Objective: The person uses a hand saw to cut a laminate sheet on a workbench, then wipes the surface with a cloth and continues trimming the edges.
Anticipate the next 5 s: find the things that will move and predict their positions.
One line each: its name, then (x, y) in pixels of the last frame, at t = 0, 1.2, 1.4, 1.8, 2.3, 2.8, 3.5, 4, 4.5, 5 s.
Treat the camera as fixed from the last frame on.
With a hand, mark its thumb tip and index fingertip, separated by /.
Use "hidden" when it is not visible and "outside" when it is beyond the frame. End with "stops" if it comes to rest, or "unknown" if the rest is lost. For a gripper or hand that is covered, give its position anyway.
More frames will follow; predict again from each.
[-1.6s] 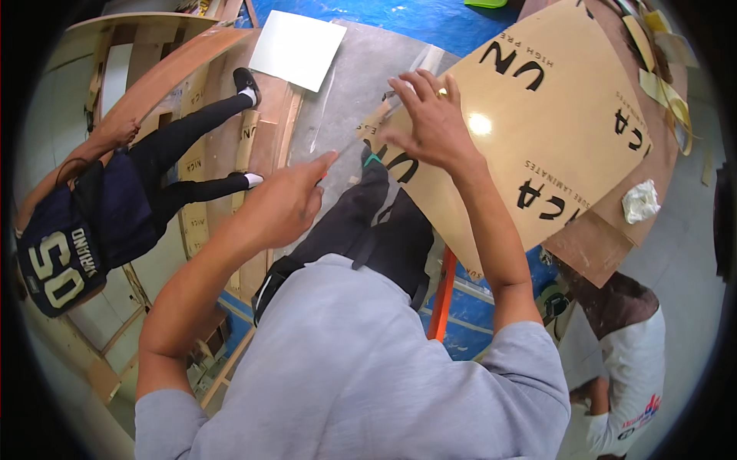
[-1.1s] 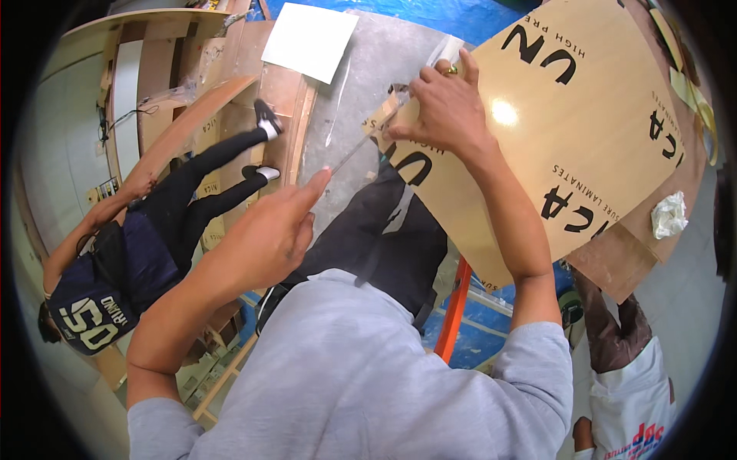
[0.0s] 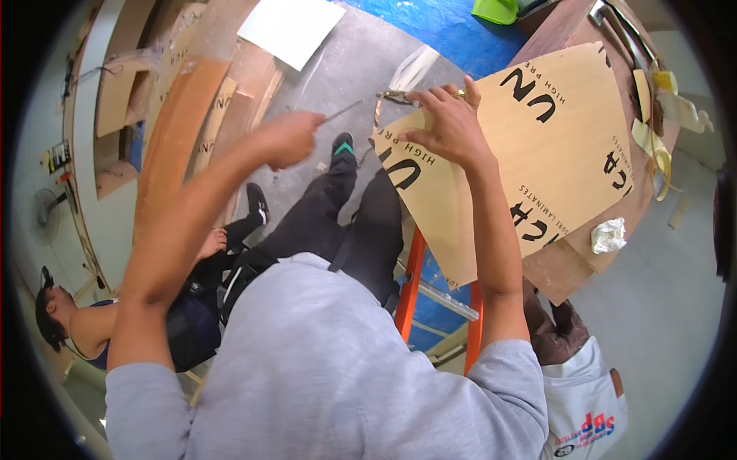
tan laminate panel with black lettering: (501, 161) (495, 162) (499, 151) (515, 154) (514, 154) (512, 138) (511, 138) (528, 134) (510, 137) (508, 137)
metal file with blue and orange handle: (332, 116) (280, 149) (288, 159) (349, 145) (383, 184) (351, 118) (355, 133) (344, 114) outside outside
left hand: (307, 141)/(324, 121) (274, 171)/(279, 149) (285, 179)/(294, 167) (362, 166)/(370, 158) (403, 171)/(400, 172) (377, 100)/(381, 98) (385, 110)/(390, 109) (375, 81)/(383, 85) outside outside
right hand: (408, 136)/(417, 97) (482, 121)/(480, 94) (453, 134)/(454, 107) (551, 133)/(551, 130) (605, 143)/(635, 147) (601, 157)/(618, 162) (604, 107)/(613, 120) (639, 124)/(642, 138) (608, 193)/(604, 211) (577, 213)/(573, 229)

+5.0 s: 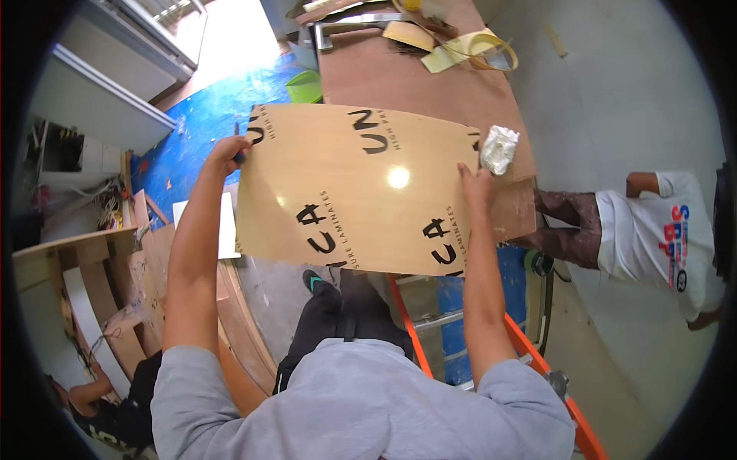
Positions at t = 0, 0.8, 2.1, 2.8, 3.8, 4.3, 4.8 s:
tan laminate panel with black lettering: (357, 186) (344, 187) (336, 190) (328, 168) (319, 140) (313, 151) (317, 153)
metal file with blue and orange handle: (238, 140) (243, 176) (229, 303) (224, 164) (231, 150) (230, 157) (233, 147)
left hand: (251, 141)/(251, 141) (250, 168)/(256, 168) (236, 329)/(236, 317) (219, 201)/(211, 182) (226, 179)/(218, 168) (226, 188)/(219, 172) (229, 180)/(223, 161)
right hand: (459, 165)/(476, 175) (413, 184)/(430, 160) (279, 107)/(278, 103) (270, 119)/(261, 115) (270, 108)/(266, 111) (265, 118)/(267, 120) (269, 110)/(269, 112)

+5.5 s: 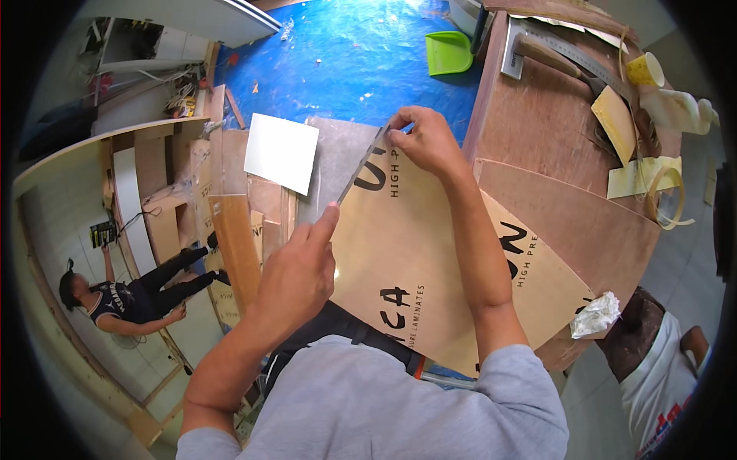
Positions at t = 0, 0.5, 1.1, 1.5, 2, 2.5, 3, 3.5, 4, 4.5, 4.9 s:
tan laminate panel with black lettering: (435, 251) (435, 252) (437, 253) (437, 251) (439, 254) (436, 253) (431, 256) (405, 249) (400, 252) (406, 255) (417, 258)
metal file with blue and orange handle: (348, 186) (336, 167) (350, 177) (353, 160) (363, 158) (368, 148) (306, 167) (286, 227) (314, 225) (306, 222) (285, 218)
left hand: (321, 252)/(330, 210) (320, 201)/(324, 176) (324, 240)/(336, 194) (337, 181)/(346, 153) (338, 209)/(349, 181) (348, 191)/(357, 165) (291, 212)/(299, 179) (285, 263)/(283, 240) (306, 252)/(309, 235) (298, 247)/(302, 232) (277, 247)/(280, 226)
right hand: (393, 135)/(392, 130) (391, 134)/(390, 125) (396, 133)/(392, 128) (394, 129)/(391, 119) (396, 136)/(391, 116) (390, 126)/(382, 105) (391, 128)/(395, 128) (400, 125)/(404, 120) (425, 129)/(427, 124) (433, 132)/(436, 134) (433, 103)/(435, 110)

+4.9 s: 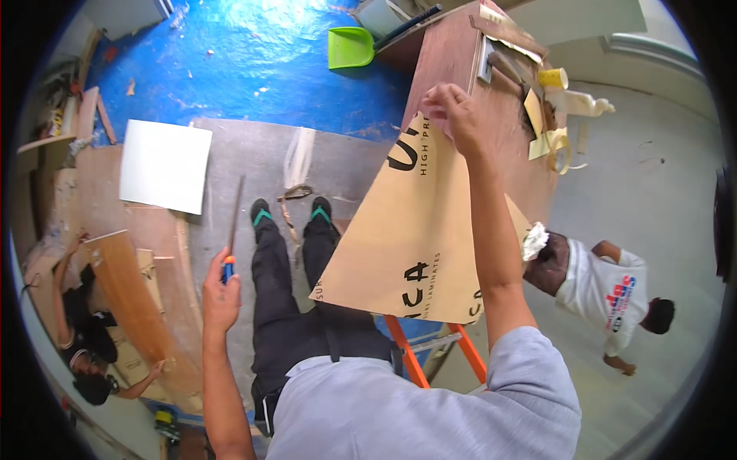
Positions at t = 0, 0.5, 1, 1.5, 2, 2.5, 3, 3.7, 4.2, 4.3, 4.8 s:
tan laminate panel with black lettering: (426, 230) (430, 227) (430, 228) (429, 227) (425, 226) (426, 226) (426, 225) (440, 217) stops
metal file with blue and orange handle: (233, 236) (387, 194) (392, 179) (405, 174) (400, 196) (375, 207) (362, 209) (399, 205) (389, 213) (380, 220) (380, 238)
left hand: (235, 277)/(226, 249) (379, 236)/(376, 193) (383, 244)/(378, 196) (398, 230)/(387, 183) (396, 260)/(375, 207) (362, 268)/(357, 215) (348, 263)/(343, 216) (391, 272)/(384, 218) (378, 281)/(373, 226) (371, 283)/(368, 232) (369, 300)/(366, 243)
right hand: (436, 92)/(429, 97) (400, 126)/(401, 104) (398, 119)/(397, 123) (402, 114)/(395, 120) (404, 112)/(394, 119) (406, 111)/(395, 111) (421, 103)/(411, 103) (401, 128)/(397, 128) (401, 124)/(398, 126) (403, 125)/(398, 126) (379, 154)/(373, 153)

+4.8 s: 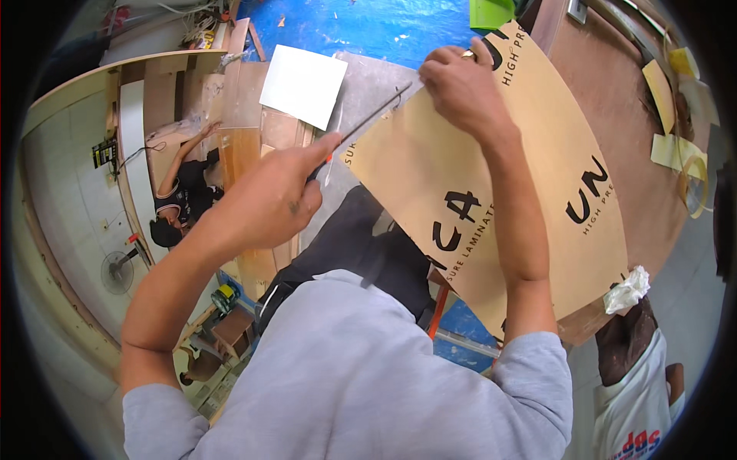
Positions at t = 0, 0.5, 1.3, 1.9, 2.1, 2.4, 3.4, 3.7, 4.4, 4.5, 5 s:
tan laminate panel with black lettering: (495, 178) (493, 184) (484, 187) (468, 194) (471, 193) (469, 189) (443, 194) (442, 195) (443, 191) (442, 195) (456, 197)
metal file with blue and orange handle: (351, 133) (365, 140) (364, 135) (316, 187) (338, 175) (301, 145) (364, 171) (359, 180) (344, 192) (346, 191) (341, 198)
left hand: (306, 184)/(337, 135) (321, 192)/(347, 149) (323, 171)/(345, 134) (285, 246)/(302, 198) (304, 214)/(326, 180) (280, 177)/(294, 150) (356, 207)/(367, 180) (356, 208)/(361, 180) (341, 215)/(347, 194) (343, 215)/(349, 196) (339, 222)/(344, 203)
right hand: (429, 77)/(429, 79) (414, 85)/(425, 91) (418, 88)/(420, 88) (377, 112)/(399, 122) (382, 114)/(403, 123) (383, 106)/(401, 112) (381, 151)/(379, 145) (384, 149)/(379, 146) (383, 138)/(383, 139) (385, 147)/(383, 144) (401, 146)/(395, 140)

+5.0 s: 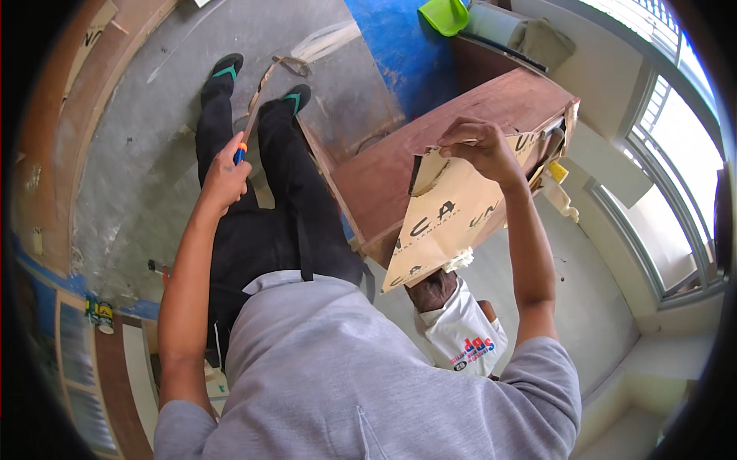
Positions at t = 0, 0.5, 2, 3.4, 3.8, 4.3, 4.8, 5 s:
tan laminate panel with black lettering: (454, 207) (462, 210) (461, 225) (448, 226) (441, 226) (410, 188) (440, 209) (447, 215)
metal file with blue and orange handle: (248, 129) (292, 138) (441, 95) (437, 81) (486, 65) (543, 75) (423, 122) (434, 132)
left hand: (245, 166)/(242, 134) (290, 163)/(299, 126) (424, 116)/(406, 110) (425, 100)/(414, 94) (494, 80)/(475, 73) (525, 77)/(518, 71) (416, 162)/(407, 151) (413, 172)/(407, 166)
right hand: (445, 153)/(442, 144) (464, 106)/(463, 108) (431, 246)/(435, 253) (414, 256)/(399, 248) (365, 270)/(358, 254) (340, 265)/(340, 244) (334, 244)/(315, 231) (335, 251)/(314, 252)

